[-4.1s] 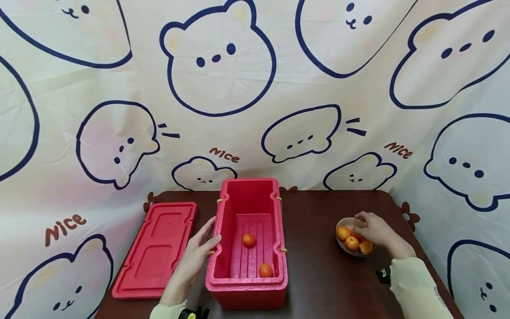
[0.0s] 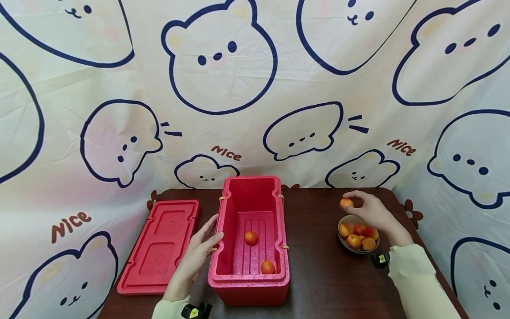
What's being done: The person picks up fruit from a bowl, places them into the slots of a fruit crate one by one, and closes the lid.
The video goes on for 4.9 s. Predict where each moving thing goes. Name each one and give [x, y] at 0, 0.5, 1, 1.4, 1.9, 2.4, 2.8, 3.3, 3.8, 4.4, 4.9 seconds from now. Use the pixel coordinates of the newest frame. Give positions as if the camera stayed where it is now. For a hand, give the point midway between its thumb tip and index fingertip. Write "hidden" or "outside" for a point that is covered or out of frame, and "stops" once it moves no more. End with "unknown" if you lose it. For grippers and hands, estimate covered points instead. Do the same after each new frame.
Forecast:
small orange apricot: [347, 204] [341, 201] [336, 199] [331, 197] [322, 195] [314, 194] [309, 193] [304, 191] [299, 190] [291, 191] [282, 192]
right hand: [337, 202] [333, 200] [327, 198] [322, 196] [314, 196] [306, 195] [300, 195] [295, 192] [291, 192] [282, 194] [272, 195]

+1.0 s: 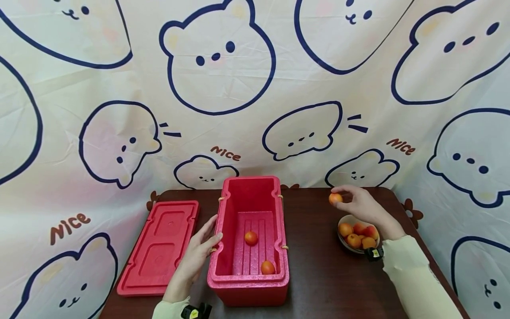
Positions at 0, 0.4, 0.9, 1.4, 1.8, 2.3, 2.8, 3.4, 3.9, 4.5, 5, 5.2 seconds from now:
small orange apricot: [335, 198] [330, 197] [321, 195] [313, 194] [309, 193] [304, 191] [299, 191] [290, 191] [281, 192] [271, 196] [263, 199] [261, 201]
right hand: [327, 198] [322, 196] [313, 195] [305, 195] [300, 195] [294, 192] [290, 192] [281, 194] [271, 195] [262, 200] [254, 204] [251, 206]

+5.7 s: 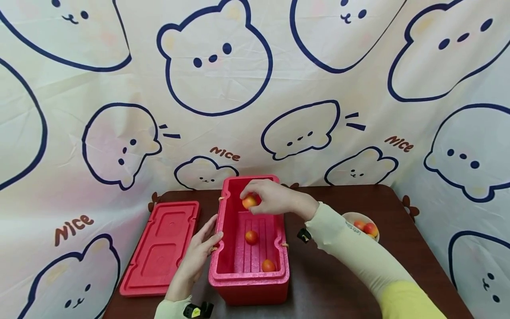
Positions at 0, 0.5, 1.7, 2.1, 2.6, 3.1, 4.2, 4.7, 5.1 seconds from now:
small orange apricot: [249, 203] [245, 206] [241, 256] stops
right hand: [241, 208] [236, 212] [242, 210] [265, 194] [309, 182] [339, 195] [336, 226] stops

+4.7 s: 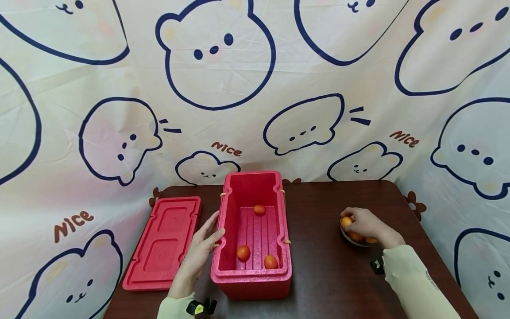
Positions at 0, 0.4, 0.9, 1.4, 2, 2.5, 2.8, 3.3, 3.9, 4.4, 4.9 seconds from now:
yellow-orange apricot: [347, 222] [348, 220] [350, 217] [352, 211] [351, 206] [349, 204] [347, 202] [345, 200] [340, 193] [333, 190] [324, 187]
right hand: [338, 223] [339, 221] [340, 217] [342, 211] [340, 206] [340, 204] [338, 202] [335, 200] [330, 193] [324, 190] [315, 188]

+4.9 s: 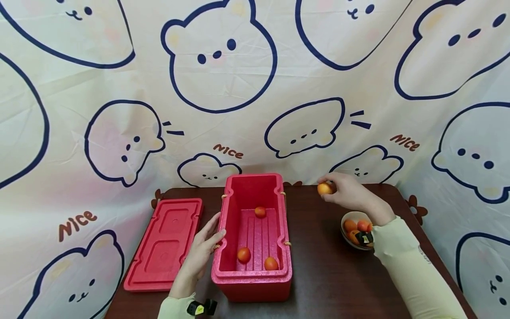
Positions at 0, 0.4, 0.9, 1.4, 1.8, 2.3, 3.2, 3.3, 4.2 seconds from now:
yellow-orange apricot: [324, 189] [317, 188] [310, 187] [300, 188] [291, 189] [287, 190] [275, 193] [273, 193] [261, 196]
right hand: [315, 190] [308, 190] [300, 189] [289, 192] [282, 193] [277, 194] [265, 197] [263, 198] [250, 201]

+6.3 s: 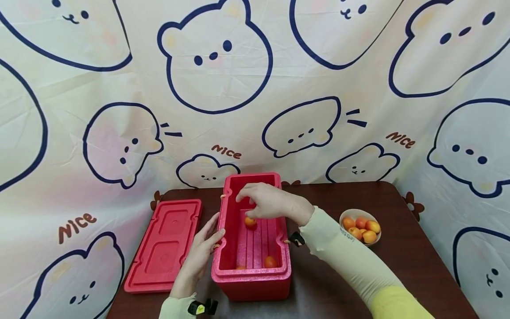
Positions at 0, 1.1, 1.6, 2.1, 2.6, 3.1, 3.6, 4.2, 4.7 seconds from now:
red and yellow apricot: [373, 227] [373, 227] [373, 227] [371, 224] [371, 224] [370, 223] [370, 223] [368, 216] [364, 210]
right hand: [237, 212] [338, 193] [363, 217] [365, 223] [366, 225] [364, 225] [363, 224] [359, 217] [356, 211]

